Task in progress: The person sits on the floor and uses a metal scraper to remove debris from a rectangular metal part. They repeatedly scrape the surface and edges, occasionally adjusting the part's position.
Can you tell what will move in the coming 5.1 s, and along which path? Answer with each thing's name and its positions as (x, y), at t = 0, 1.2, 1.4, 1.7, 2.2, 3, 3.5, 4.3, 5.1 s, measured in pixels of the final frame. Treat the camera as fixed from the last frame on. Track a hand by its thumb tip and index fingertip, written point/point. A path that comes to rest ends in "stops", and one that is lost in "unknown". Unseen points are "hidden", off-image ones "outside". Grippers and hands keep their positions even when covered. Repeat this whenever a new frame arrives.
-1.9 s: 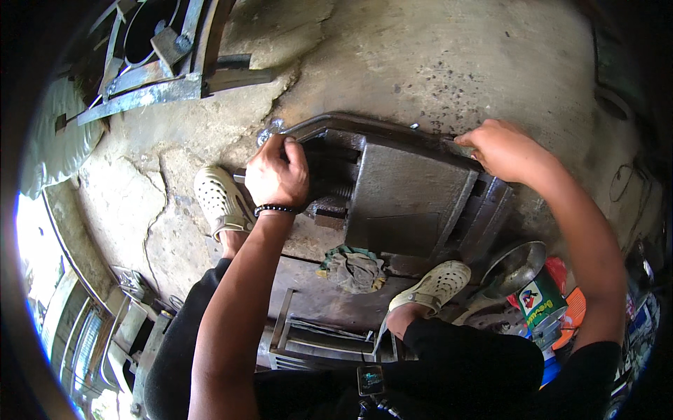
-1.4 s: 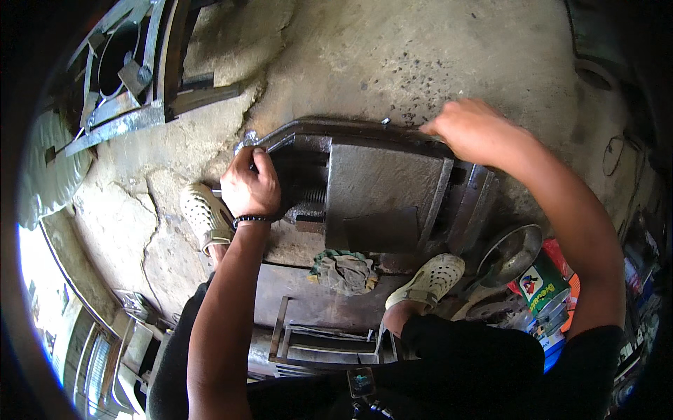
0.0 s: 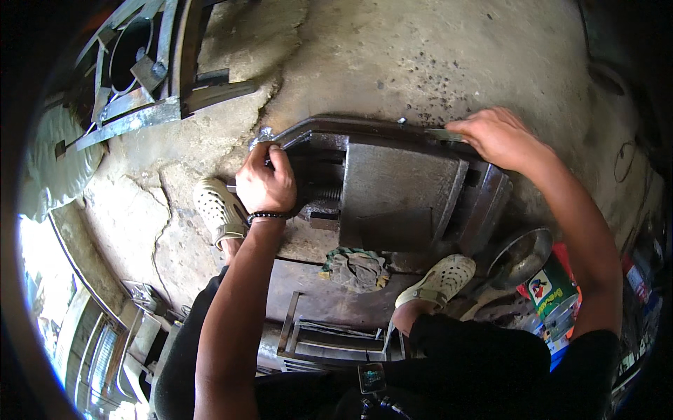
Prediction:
flat metal scraper blade: (446, 134) (369, 153) (354, 151) (358, 145) (364, 136) (350, 285) (339, 275) (344, 276) (331, 271)
left hand: (273, 145)/(274, 147) (266, 136)/(267, 123) (231, 161)/(231, 143) (122, 173)/(130, 153) (181, 198)/(189, 187) (178, 191)/(186, 180) (200, 188)/(207, 177) (206, 193)/(212, 183) (214, 194)/(220, 183)
right hand: (468, 137)/(455, 130) (427, 165)/(399, 138) (404, 161)/(376, 138) (349, 160)/(360, 157) (402, 153)/(385, 125) (358, 301)/(359, 273) (344, 305)/(348, 283) (349, 301)/(351, 278) (321, 294)/(330, 268)

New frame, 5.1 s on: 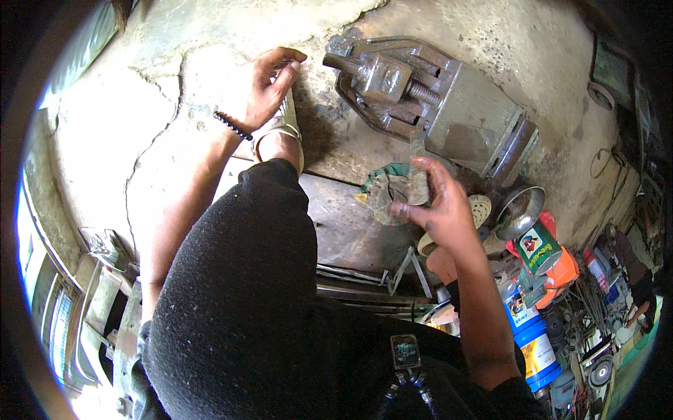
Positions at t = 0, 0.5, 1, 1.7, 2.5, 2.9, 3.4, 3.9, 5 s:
flat metal scraper blade: (419, 168) (432, 161) (405, 158) (409, 143) (417, 155) (421, 164) (400, 173) (394, 156) (390, 126)
left hand: (297, 64)/(304, 59) (310, 63)/(316, 56) (321, 68)/(324, 57) (319, 74)/(324, 66) (299, 75)/(306, 68) (290, 76)/(297, 70) (294, 79)/(300, 73) (297, 76)/(302, 69) (298, 82)/(304, 75)
right hand: (402, 194)/(416, 166) (424, 148)/(427, 139) (403, 140)/(405, 137) (404, 130)/(407, 128) (411, 139)/(414, 139) (412, 145)/(412, 142) (388, 161)/(391, 143) (388, 153)/(386, 130) (384, 127)/(376, 115)

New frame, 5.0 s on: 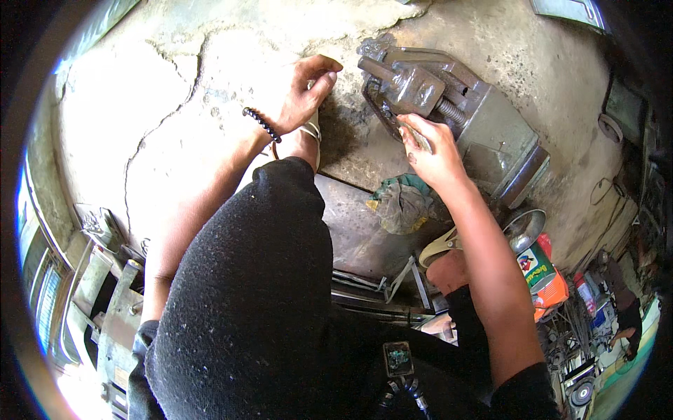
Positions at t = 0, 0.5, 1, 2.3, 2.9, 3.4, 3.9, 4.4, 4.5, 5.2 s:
flat metal scraper blade: (413, 134) (407, 157) (421, 130) (413, 139) (422, 128) (403, 144) (407, 140) (399, 145) (396, 145) (413, 131)
left hand: (329, 77)/(335, 71) (325, 77)/(330, 70) (336, 70)/(341, 63) (371, 67)/(386, 60) (372, 68)/(386, 61) stops
right hand: (407, 135)/(401, 121) (402, 147)/(400, 130) (408, 124)/(406, 115) (405, 135)/(402, 120) (415, 129)/(403, 120) (400, 135)/(398, 122) (400, 131)/(400, 120) (393, 137)/(390, 125) (392, 138)/(389, 124) (405, 126)/(399, 108)

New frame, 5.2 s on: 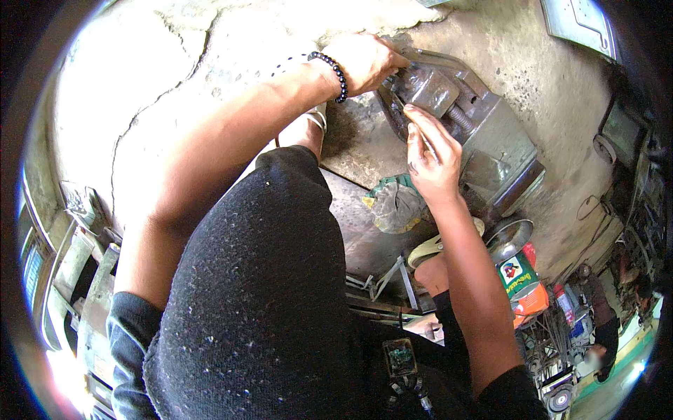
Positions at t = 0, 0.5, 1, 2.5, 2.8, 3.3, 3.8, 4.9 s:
flat metal scraper blade: (423, 136) (404, 146) (422, 133) (408, 127) (406, 123) (406, 146) (395, 120) (405, 131)
left hand: (392, 70)/(402, 62) (392, 70)/(406, 62) (391, 71)/(406, 63) (391, 71)/(405, 64) (390, 71)/(404, 63) (394, 70)/(406, 64) (390, 72)/(401, 65) (375, 46)/(381, 37)
right hand: (415, 130)/(412, 112) (406, 137)/(400, 118) (414, 129)/(405, 115) (404, 123)/(399, 107) (400, 117)/(396, 104) (401, 137)/(397, 120) (389, 124)/(387, 99) (402, 120)/(398, 106)

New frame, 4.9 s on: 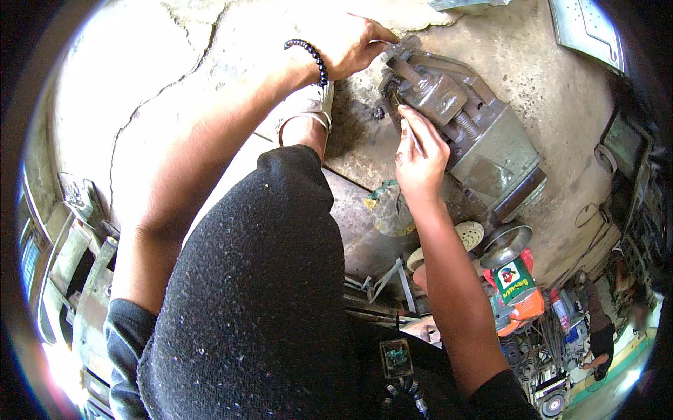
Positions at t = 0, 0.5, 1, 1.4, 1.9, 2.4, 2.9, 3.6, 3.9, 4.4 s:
flat metal scraper blade: (411, 134) (418, 134) (400, 116) (400, 124) (406, 139) (410, 131) (395, 178) (428, 151) (419, 159) (424, 153)
left hand: (384, 47)/(391, 38) (371, 55)/(379, 47) (372, 56)/(377, 48) (365, 56)/(375, 48) (352, 58)/(363, 50) (356, 59)/(365, 52) (349, 62)/(361, 53) (359, 65)/(370, 57) (357, 64)/(367, 57) (353, 64)/(364, 58)
right hand: (409, 123)/(405, 109) (412, 127)/(406, 111) (399, 111)/(398, 93) (398, 122)/(394, 101) (404, 131)/(401, 116) (410, 130)/(406, 113) (395, 180)/(392, 155) (420, 146)/(418, 136) (418, 155)/(413, 142) (418, 147)/(414, 135)

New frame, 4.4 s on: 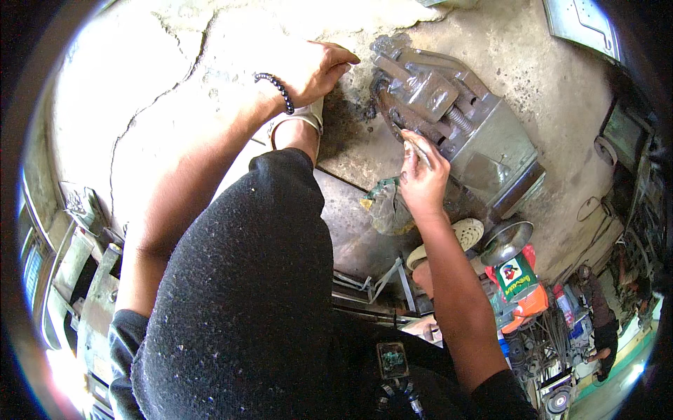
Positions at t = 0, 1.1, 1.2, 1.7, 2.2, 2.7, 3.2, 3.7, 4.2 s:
flat metal scraper blade: (417, 151) (420, 134) (424, 149) (405, 128) (409, 163) (417, 180) (417, 185) (428, 183) (449, 227)
right hand: (411, 146)/(406, 133) (419, 137)/(411, 123) (417, 142)/(410, 128) (406, 127)/(399, 114) (405, 157)/(400, 147) (411, 179)/(404, 156) (414, 191)/(410, 167) (422, 183)/(421, 161) (443, 217)/(445, 205)

